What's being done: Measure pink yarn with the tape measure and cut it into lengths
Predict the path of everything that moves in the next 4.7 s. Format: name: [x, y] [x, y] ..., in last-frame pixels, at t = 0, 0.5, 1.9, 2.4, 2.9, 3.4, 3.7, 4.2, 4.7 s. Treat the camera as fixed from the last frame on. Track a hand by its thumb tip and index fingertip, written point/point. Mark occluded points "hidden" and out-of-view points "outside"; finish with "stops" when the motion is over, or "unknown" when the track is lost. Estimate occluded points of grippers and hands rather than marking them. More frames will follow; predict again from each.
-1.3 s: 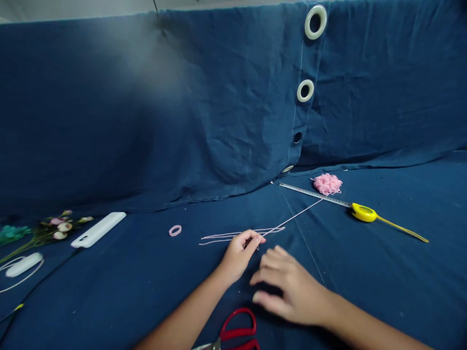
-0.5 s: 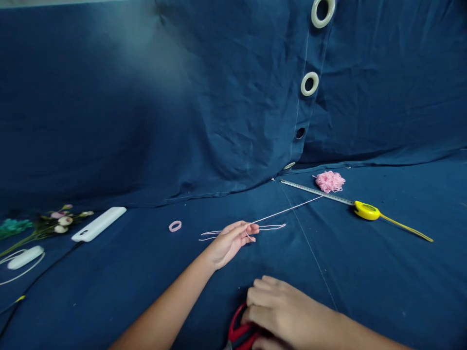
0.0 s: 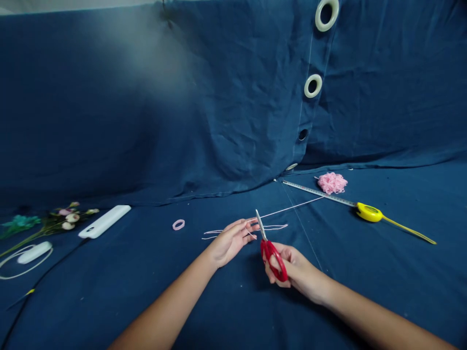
left hand: [247, 223]/[249, 227] [246, 223]/[246, 231] [258, 228]/[258, 238] [258, 228]/[260, 236] [259, 229]/[260, 237] [261, 234]/[262, 241] [257, 227]/[257, 233] [260, 231]/[260, 239] [258, 229]/[258, 235]
right hand: [268, 254]/[264, 262] [273, 243]/[257, 269] [265, 249]/[266, 270] [268, 246]/[264, 267] [270, 245]/[265, 267] [270, 247]/[268, 269] [272, 247]/[269, 270] stops

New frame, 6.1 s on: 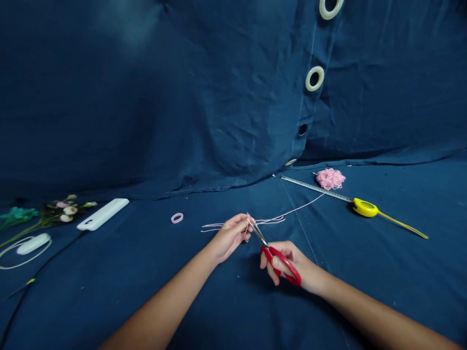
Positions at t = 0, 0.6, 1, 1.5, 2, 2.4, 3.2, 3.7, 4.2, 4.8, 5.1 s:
red-handled scissors: [274, 257] [257, 304] [252, 298] [246, 293] stops
bunch of pink yarn lengths: [241, 224] [241, 224] [241, 224] [241, 224] [241, 224] [241, 224] [241, 224] [247, 223] [245, 223] [313, 197] outside
left hand: [251, 219]/[253, 223] [248, 217]/[250, 220] [248, 217]/[250, 221] [249, 219]/[251, 222] [253, 223]/[256, 229] [258, 232]/[262, 236] [266, 241]/[269, 241] [243, 221]/[246, 223] [220, 224]/[223, 223] [225, 217]/[221, 210] [225, 218]/[222, 211]
right hand: [269, 260]/[264, 272] [265, 324]/[248, 305] [259, 316]/[245, 294] [265, 247]/[260, 246] [281, 228]/[272, 212] [270, 253]/[275, 265] [264, 243]/[264, 247] [283, 221]/[282, 226] [279, 220]/[276, 213] [358, 183]/[357, 185] outside

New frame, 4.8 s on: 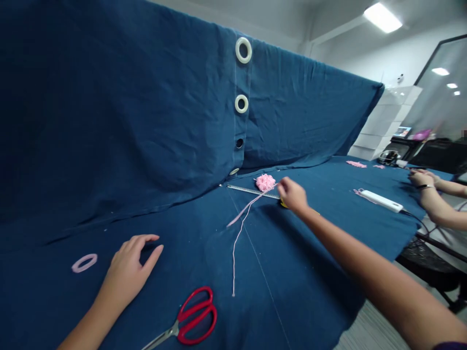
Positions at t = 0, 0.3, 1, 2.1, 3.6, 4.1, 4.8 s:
tangled ball of pink yarn: [266, 183] [266, 183] [266, 183] [266, 183] [259, 185] [253, 177] [210, 174]
yellow tape measure: [283, 203] [283, 203] [283, 203] [267, 233] [244, 247] stops
bunch of pink yarn lengths: [250, 204] [339, 195] [312, 190] stops
left hand: [161, 247]/[158, 240] [163, 248]/[159, 240] [162, 251]/[161, 246] [237, 285]/[225, 288] [116, 231]/[108, 240] [94, 233]/[87, 243] [198, 200]/[179, 222]
right hand: [280, 187]/[280, 189] [362, 203]/[364, 205] [257, 200]/[252, 193] [252, 220]/[251, 224] [249, 183]/[257, 175] [261, 167]/[248, 169] [228, 162]/[210, 163]

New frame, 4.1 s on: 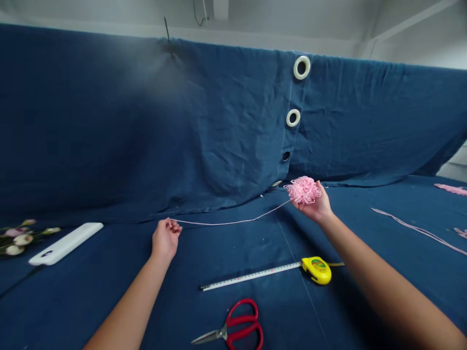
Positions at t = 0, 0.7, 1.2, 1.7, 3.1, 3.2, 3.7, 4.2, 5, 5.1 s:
tangled ball of pink yarn: [304, 191] [270, 185] [276, 187] hidden [269, 228] [269, 231] [262, 212] [252, 207] [244, 236] [241, 215]
left hand: [173, 218]/[168, 226] [261, 209]/[242, 226] [203, 180]/[191, 200] [204, 192]/[199, 204] [196, 174]/[192, 194] [197, 174]/[192, 196] [218, 197]/[212, 209] [246, 209]/[241, 193] [238, 212]/[238, 220] [230, 194]/[231, 207]
right hand: [314, 180]/[297, 181] [285, 174]/[266, 174] [287, 176]/[278, 174] unknown

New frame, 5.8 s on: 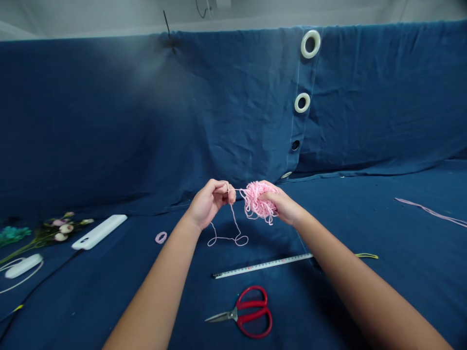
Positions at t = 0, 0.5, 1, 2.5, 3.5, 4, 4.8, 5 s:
tangled ball of pink yarn: [260, 199] [275, 193] hidden [264, 190] [259, 194] [250, 200] [253, 200] [257, 198]
left hand: [224, 183]/[216, 196] [194, 173]/[186, 187] [183, 177]/[180, 184] [241, 179]/[247, 191] [242, 186]/[236, 192] [247, 195]/[245, 190] [245, 183]/[250, 190] [244, 182]/[247, 191]
right hand: [258, 197]/[253, 189] [275, 188]/[271, 184] unknown

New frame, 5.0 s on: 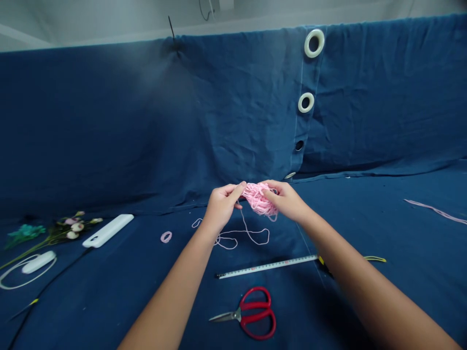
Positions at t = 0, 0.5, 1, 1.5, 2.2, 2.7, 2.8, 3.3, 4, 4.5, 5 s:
tangled ball of pink yarn: [260, 198] [275, 202] [279, 205] [265, 218] [270, 225] [271, 225] [272, 220] [278, 224] [277, 221] [278, 213] [278, 226]
left hand: [247, 183]/[250, 192] [249, 187]/[245, 200] [231, 181]/[218, 192] [227, 190]/[218, 202] [271, 232]/[271, 217] [270, 215]/[265, 221] [267, 210]/[263, 216] [269, 212]/[271, 208] [267, 211]/[268, 216] [273, 215]/[275, 213] [272, 218]/[275, 216]
right hand: [262, 192]/[254, 190] [271, 186]/[272, 195] [266, 202]/[270, 204] [273, 203]/[266, 203] [280, 227]/[279, 229] [275, 223]/[272, 220] [280, 217]/[278, 218] [284, 213]/[279, 210] [279, 219]/[274, 213] [281, 214]/[279, 203] [279, 216]/[278, 212]

